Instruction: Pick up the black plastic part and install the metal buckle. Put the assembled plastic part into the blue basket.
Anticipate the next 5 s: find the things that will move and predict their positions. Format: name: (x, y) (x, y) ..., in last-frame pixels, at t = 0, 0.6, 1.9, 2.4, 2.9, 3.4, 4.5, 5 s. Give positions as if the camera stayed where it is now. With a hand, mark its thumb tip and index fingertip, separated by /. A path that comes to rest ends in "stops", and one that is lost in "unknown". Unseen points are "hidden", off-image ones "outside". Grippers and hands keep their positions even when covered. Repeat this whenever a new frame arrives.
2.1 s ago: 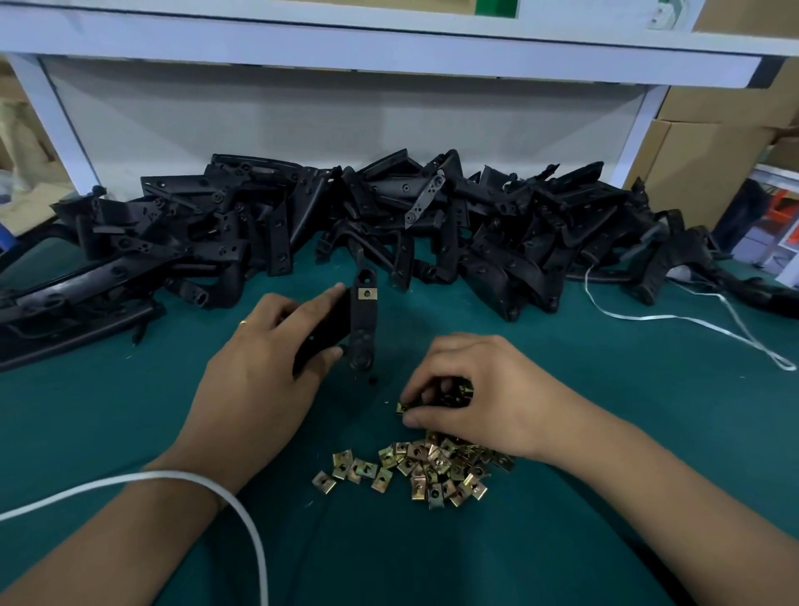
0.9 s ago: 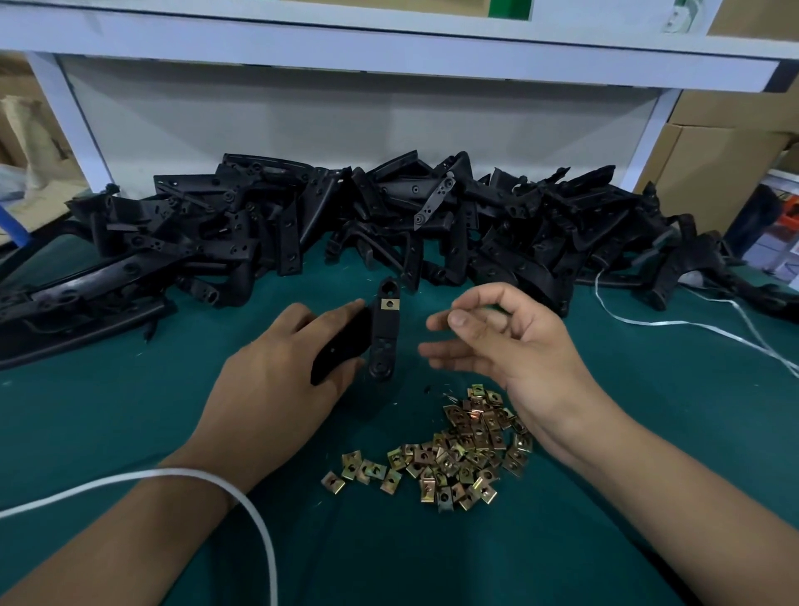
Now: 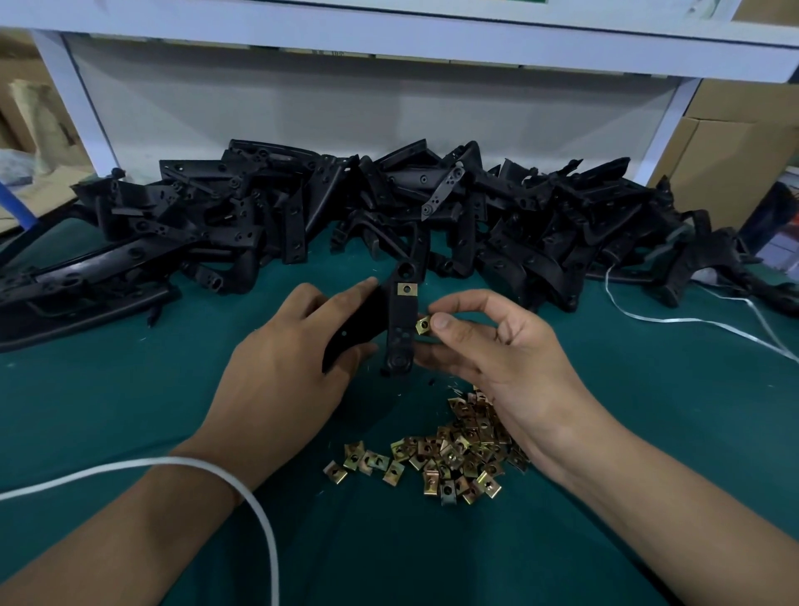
black plastic handle part: (383, 315) (380, 313) (396, 328) (424, 312) hidden hidden hidden hidden
brass metal buckle: (423, 325) (423, 326) (418, 353) (468, 325) hidden hidden hidden hidden
left hand: (368, 343)/(369, 271) (367, 343)/(365, 270) (382, 358)/(391, 283) (377, 323)/(375, 248) unknown
right hand: (439, 322)/(432, 313) (439, 323)/(431, 312) (464, 291)/(418, 351) (468, 302)/(458, 356) unknown

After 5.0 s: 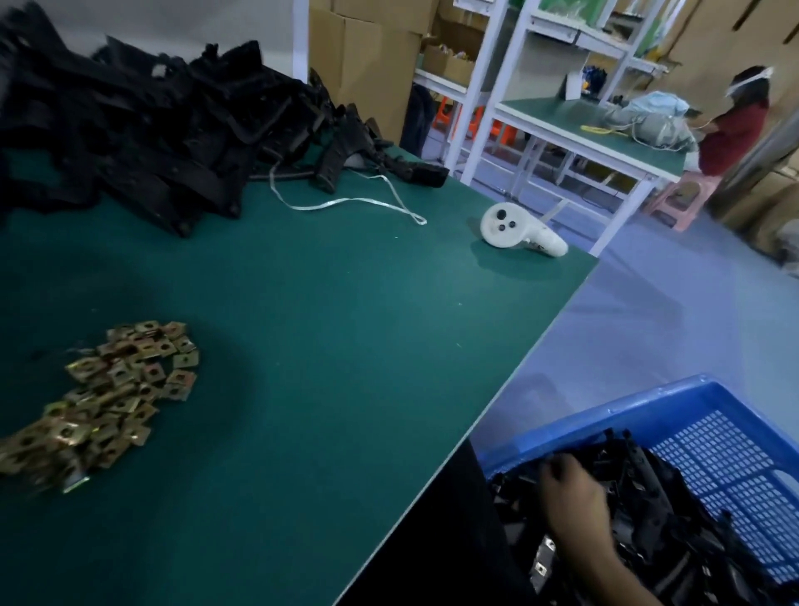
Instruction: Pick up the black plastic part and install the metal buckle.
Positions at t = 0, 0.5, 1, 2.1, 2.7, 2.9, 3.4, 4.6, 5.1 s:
black plastic handle part: (147, 197) (147, 197) (151, 187) outside outside outside outside outside outside
brass metal buckle: hidden hidden hidden hidden hidden (5, 311) outside outside outside

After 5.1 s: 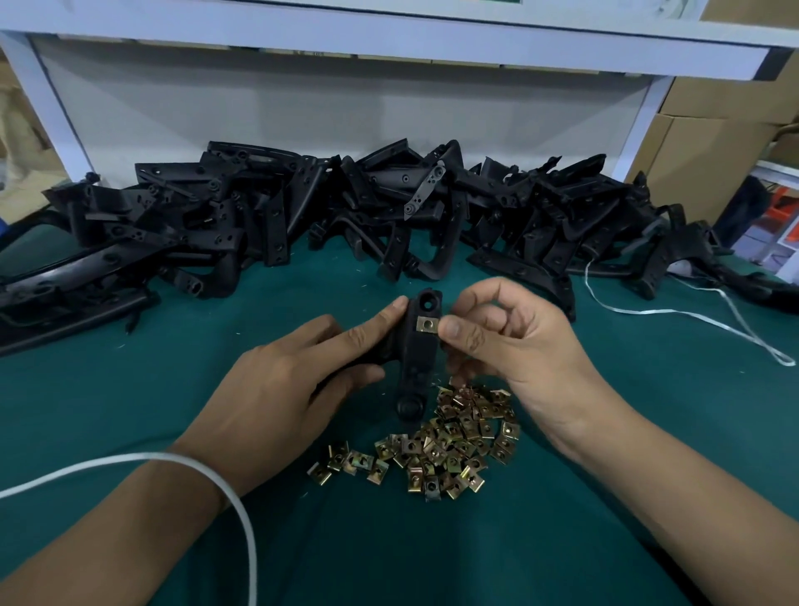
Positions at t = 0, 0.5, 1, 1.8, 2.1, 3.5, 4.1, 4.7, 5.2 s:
black plastic handle part: (399, 345) (353, 314) (354, 315) (354, 315) (353, 317) (362, 334) (376, 320) stops
brass metal buckle: (427, 325) (383, 286) (384, 283) (383, 284) (385, 285) (389, 307) stops
brass metal buckle: hidden hidden (454, 370) (456, 360) (456, 359) (425, 338) (397, 347) (393, 342) (394, 340)
left hand: (376, 365)/(397, 290) (352, 365)/(348, 273) (351, 364)/(349, 281) (350, 360)/(347, 284) (348, 360)/(346, 283) (351, 351)/(352, 309) (395, 358)/(386, 329) (390, 354)/(373, 342) (383, 351)/(378, 340)
right hand: (449, 326)/(452, 320) (453, 378)/(458, 373) (467, 347)/(471, 346) (460, 341)/(462, 353) (464, 349)/(450, 349) (439, 343)/(436, 332) (413, 351)/(413, 335) (408, 361)/(405, 333) (411, 358)/(401, 318)

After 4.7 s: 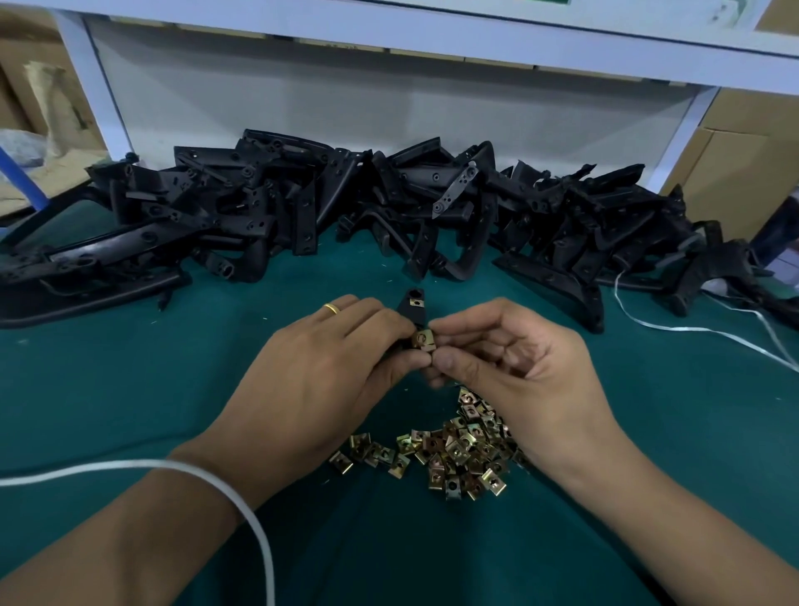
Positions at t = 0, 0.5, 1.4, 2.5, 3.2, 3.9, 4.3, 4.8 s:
brass metal buckle: (424, 339) (426, 336) (425, 345) (421, 350) (422, 369) (418, 376) (425, 358) (426, 370)
left hand: (422, 350)/(402, 337) (415, 346)/(408, 335) (410, 357)/(429, 321) (407, 365)/(420, 354) (410, 382)/(415, 375) (401, 378)/(400, 393) (423, 372)/(410, 381) (412, 356)/(395, 406)
right hand: (438, 358)/(437, 330) (442, 355)/(434, 314) (423, 368)/(433, 338) (427, 368)/(430, 345) (435, 382)/(432, 369) (436, 377)/(427, 376) (441, 367)/(435, 371) (414, 391)/(420, 384)

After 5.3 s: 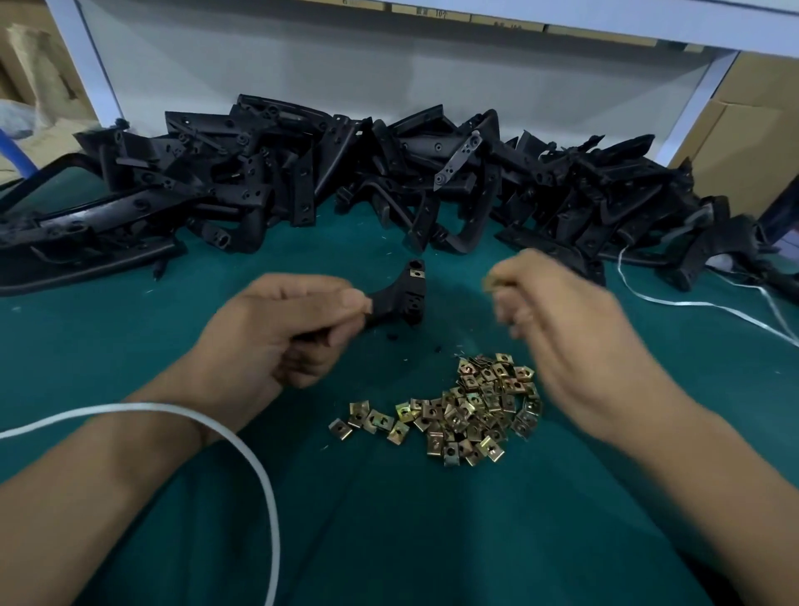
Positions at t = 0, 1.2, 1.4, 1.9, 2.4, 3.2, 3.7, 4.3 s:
black plastic handle part: (391, 301) (357, 298) (360, 309) (366, 297) (384, 286) (392, 294) (396, 306) (413, 324)
brass metal buckle: (417, 272) (374, 262) (384, 273) (383, 260) (411, 258) (421, 263) (431, 274) (454, 299)
brass metal buckle: (489, 284) (463, 295) (465, 293) (460, 294) (446, 304) (445, 313) (446, 327) (442, 357)
left hand: (367, 308)/(327, 345) (360, 324)/(335, 300) (360, 336)/(337, 308) (386, 329)/(366, 254) (385, 328)/(384, 222) (397, 335)/(399, 228) (405, 341)/(411, 235) (417, 346)/(430, 245)
right hand: (511, 291)/(488, 305) (471, 310)/(469, 291) (474, 310)/(474, 285) (463, 313)/(468, 290) (457, 322)/(455, 293) (458, 325)/(451, 297) (465, 336)/(452, 312) (445, 362)/(444, 322)

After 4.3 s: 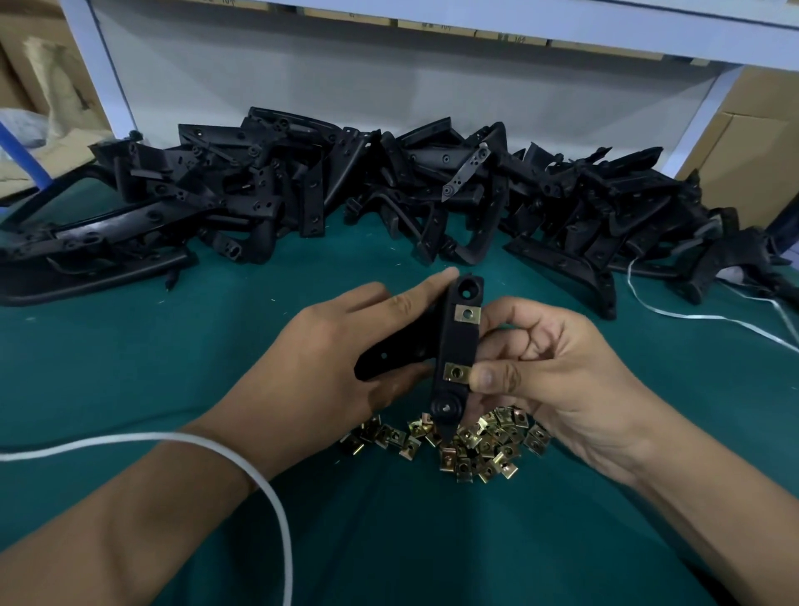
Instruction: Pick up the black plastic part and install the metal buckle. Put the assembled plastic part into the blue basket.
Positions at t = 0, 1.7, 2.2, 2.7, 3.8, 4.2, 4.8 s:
black plastic handle part: (568, 266) (568, 266) (568, 266) (568, 266) (484, 274) (454, 319) (369, 276)

